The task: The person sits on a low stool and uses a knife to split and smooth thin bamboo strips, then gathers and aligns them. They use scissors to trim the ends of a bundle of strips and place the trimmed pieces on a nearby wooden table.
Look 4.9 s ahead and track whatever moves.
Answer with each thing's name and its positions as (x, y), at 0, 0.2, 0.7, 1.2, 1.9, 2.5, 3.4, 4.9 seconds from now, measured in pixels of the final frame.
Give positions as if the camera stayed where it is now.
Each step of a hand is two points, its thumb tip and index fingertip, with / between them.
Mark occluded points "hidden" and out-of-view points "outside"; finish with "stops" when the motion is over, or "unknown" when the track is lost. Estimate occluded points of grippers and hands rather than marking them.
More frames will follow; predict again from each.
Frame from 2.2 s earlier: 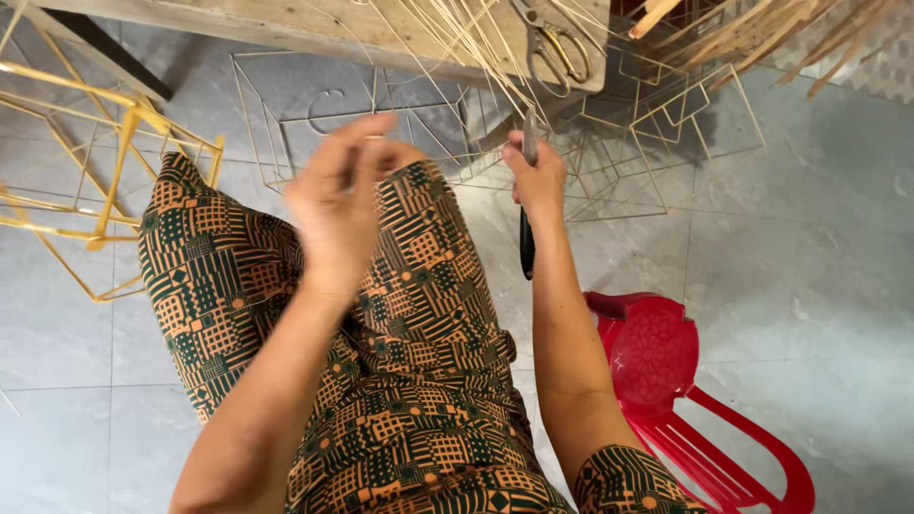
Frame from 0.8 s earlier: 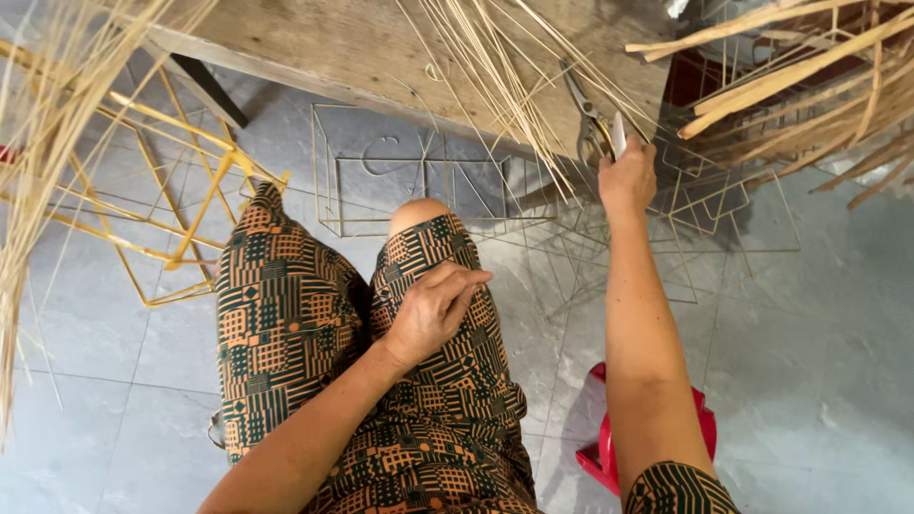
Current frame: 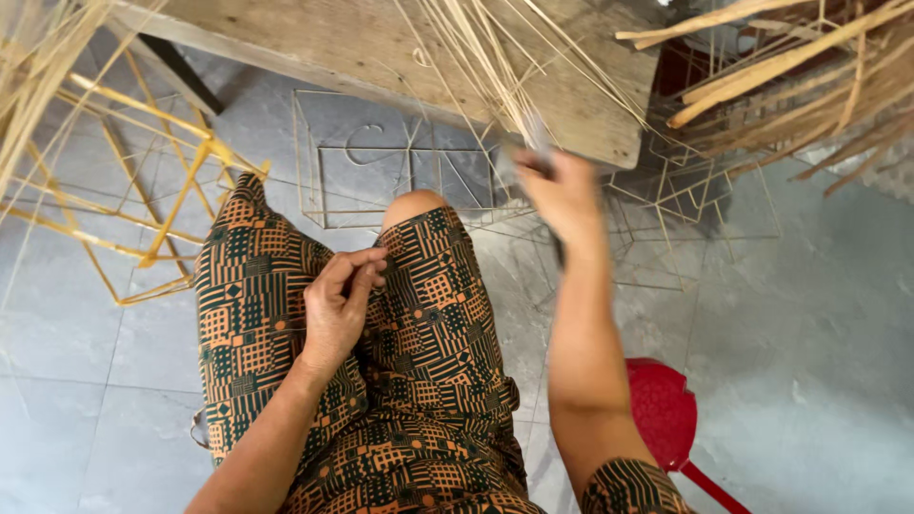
black-handled knife: (546, 186) (433, 85) (587, 68) (580, 95) (604, 74) (562, 90) (559, 108) (566, 298)
large metal scissors: (517, 154) (401, 57) (373, 53) stops
left hand: (372, 263)/(381, 248) (367, 263)/(375, 251) (361, 261)/(371, 250) (365, 259)/(375, 248) (364, 261)/(373, 249) (363, 261)/(372, 249) (366, 265)/(375, 253) (397, 278)/(402, 256)
right hand: (520, 169)/(519, 159) (416, 93)/(433, 80) (566, 71)/(579, 66) (567, 95)/(579, 93) (583, 81)/(586, 79) (542, 92)/(554, 96) (540, 110)/(550, 111) (536, 269)/(534, 257)

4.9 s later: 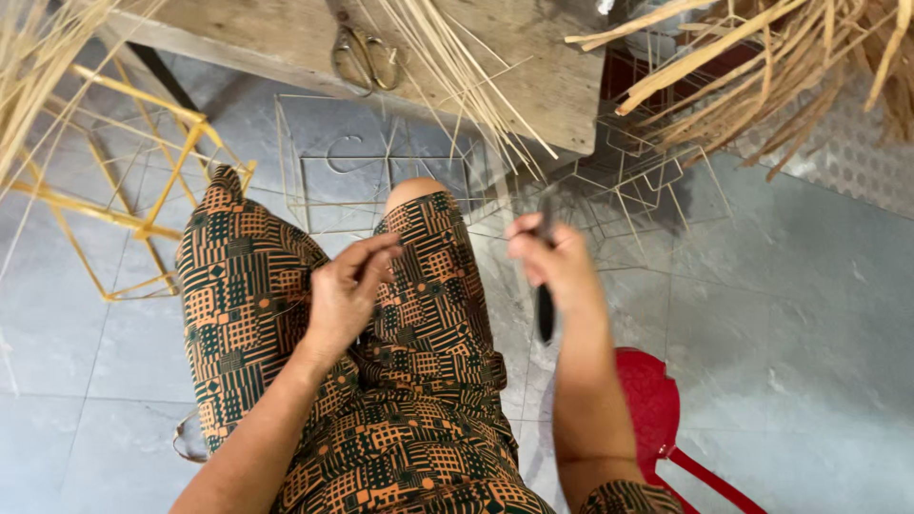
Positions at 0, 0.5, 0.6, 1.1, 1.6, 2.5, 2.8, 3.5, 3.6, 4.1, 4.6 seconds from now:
black-handled knife: (546, 271) (409, 297) (412, 305) (370, 312) (445, 262) (362, 312) (405, 296) (551, 141) (558, 102) (572, 115) (572, 115)
single thin bamboo strip: (503, 164) (300, 225) (299, 237) (350, 250) (373, 273) (382, 249) (381, 245) (291, 154) (301, 151) (296, 121) (290, 128)
bundle of thin bamboo strips: (454, 64) (454, 64) (454, 64) (454, 64) (454, 64) (454, 64) (454, 64) (454, 64) (454, 64) (454, 64) (430, 25)
left hand: (384, 254)/(388, 233) (304, 254)/(319, 230) (293, 271)/(313, 253) (307, 367)/(325, 354) (251, 395)/(272, 377) (284, 322)/(288, 313) (272, 336)/(276, 328) (254, 313)/(267, 304) (261, 308)/(274, 300) (263, 291)/(275, 283) (263, 290)/(274, 281)
right hand: (516, 245)/(514, 234) (399, 279)/(378, 274) (401, 274)/(375, 262) (349, 288)/(328, 266) (438, 226)/(426, 204) (350, 297)/(331, 264) (393, 261)/(374, 239) (545, 101)/(543, 96) (554, 87)/(554, 82) (493, 61)/(524, 24) (425, 69)/(471, 14)

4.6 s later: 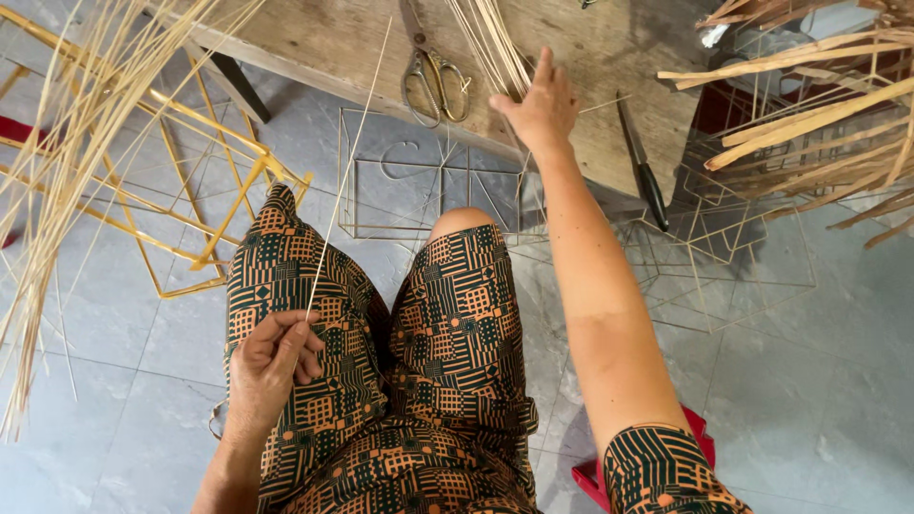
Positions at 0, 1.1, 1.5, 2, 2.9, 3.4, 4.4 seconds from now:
single thin bamboo strip: (347, 168) (336, 157) (430, 107) (559, 67) (546, 32) (472, 28) hidden
bundle of thin bamboo strips: (507, 71) (567, 108) (599, 141) (469, 299) (129, 225) (149, 187) (524, 345)
left hand: (302, 326)/(313, 316) (297, 323)/(309, 314) (310, 293)/(312, 279) (417, 252)/(388, 246) (198, 291)/(233, 290) (233, 239)/(260, 229) (484, 189)/(483, 169)
right hand: (490, 100)/(548, 47) (570, 94)/(560, 106) (591, 125)/(577, 134) (464, 251)/(470, 236) (569, 51)/(574, 33) (513, 105)/(510, 102) (489, 125)/(460, 108)

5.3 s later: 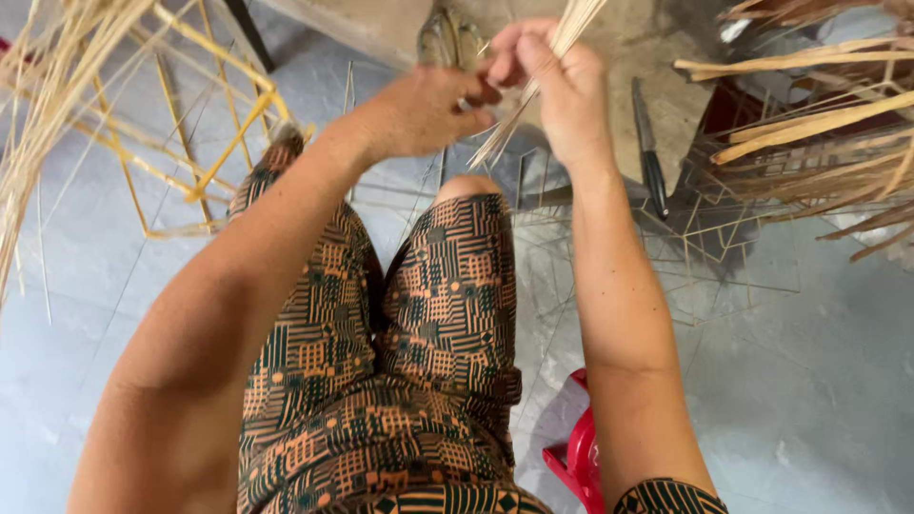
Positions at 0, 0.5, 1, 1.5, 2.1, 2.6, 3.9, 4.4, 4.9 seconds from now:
bundle of thin bamboo strips: (560, 46) (614, 39) (656, 34) (554, 38) (595, 53) (384, 219) (386, 252) (392, 248) (343, 228)
left hand: (487, 114)/(490, 97) (340, 120)/(340, 94) (344, 107)/(341, 101) (463, 62)/(498, 20) (428, 135)/(450, 101) (345, 255)/(357, 220) (316, 314)/(343, 310) (311, 309)/(336, 307) (304, 297)/(318, 287)

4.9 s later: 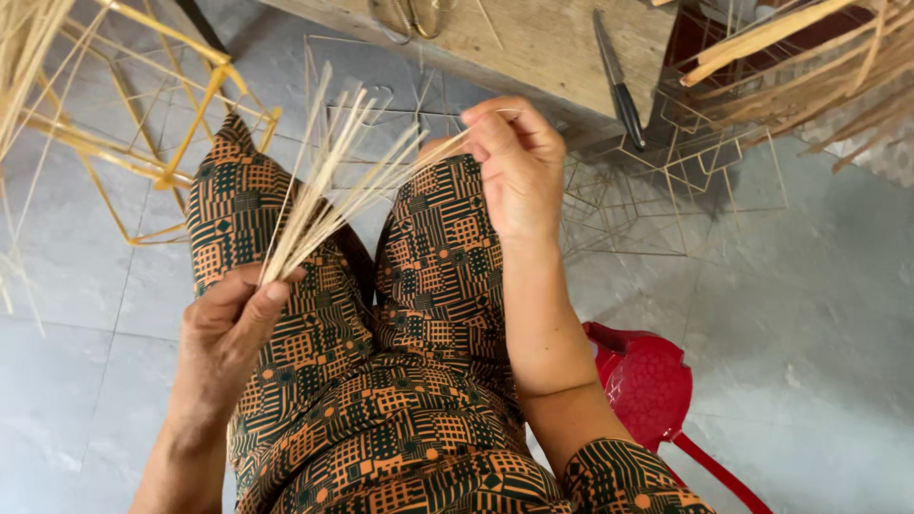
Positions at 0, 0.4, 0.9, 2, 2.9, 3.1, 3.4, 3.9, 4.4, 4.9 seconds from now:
large metal scissors: (408, 11) (408, 11) outside (438, 218) (471, 189) (457, 190) (445, 174) (432, 193) (411, 216) (426, 225)
bundle of thin bamboo strips: (311, 214) (293, 209) (242, 216) (266, 238) (286, 242) (285, 238) (300, 243) (268, 228) (257, 242) (257, 215)
left hand: (284, 290)/(297, 280) (263, 283)/(286, 284) (219, 295)/(245, 294) (229, 314)/(257, 318) (251, 313)/(280, 317) (253, 309)/(284, 312) (261, 315)/(293, 322) (233, 303)/(283, 307) (240, 307)/(270, 301) (244, 291)/(271, 284)
right hand: (485, 120)/(479, 118) (477, 98)/(457, 93) (401, 34)/(406, 2) (453, 280)/(427, 195) (463, 236)/(453, 183) (453, 232)/(446, 168) (426, 232)/(427, 148) (423, 240)/(423, 162) (407, 267)/(405, 195) (402, 257)/(416, 200)

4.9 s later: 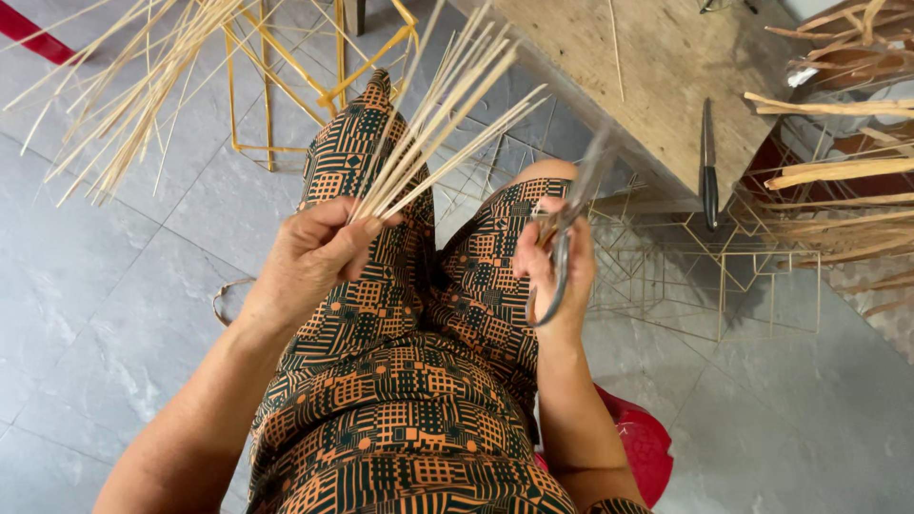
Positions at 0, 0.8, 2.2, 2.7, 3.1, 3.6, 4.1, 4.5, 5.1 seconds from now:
large metal scissors: (567, 226) (517, 191) (593, 169) (595, 216) (543, 224) (599, 235) (607, 245) (584, 211) (603, 219)
bundle of thin bamboo strips: (411, 160) (447, 160) (413, 214) (459, 197) (420, 152) (247, 68) (413, 116) (429, 151) (411, 158)
left hand: (373, 223)/(393, 227) (404, 223)/(421, 231) (506, 213)/(494, 195) (537, 282)/(538, 254) (449, 179)/(480, 167) (249, 117)/(294, 108) (318, 225)/(348, 227) (320, 241)/(347, 244) (305, 232)/(332, 249)
right hand: (521, 247)/(548, 200) (460, 222)/(492, 171) (582, 200)/(581, 156) (614, 193)/(615, 178) (551, 196)/(543, 191) (593, 226)/(585, 209) (569, 278)/(578, 214) (550, 246)/(560, 190) (554, 250)/(582, 191)

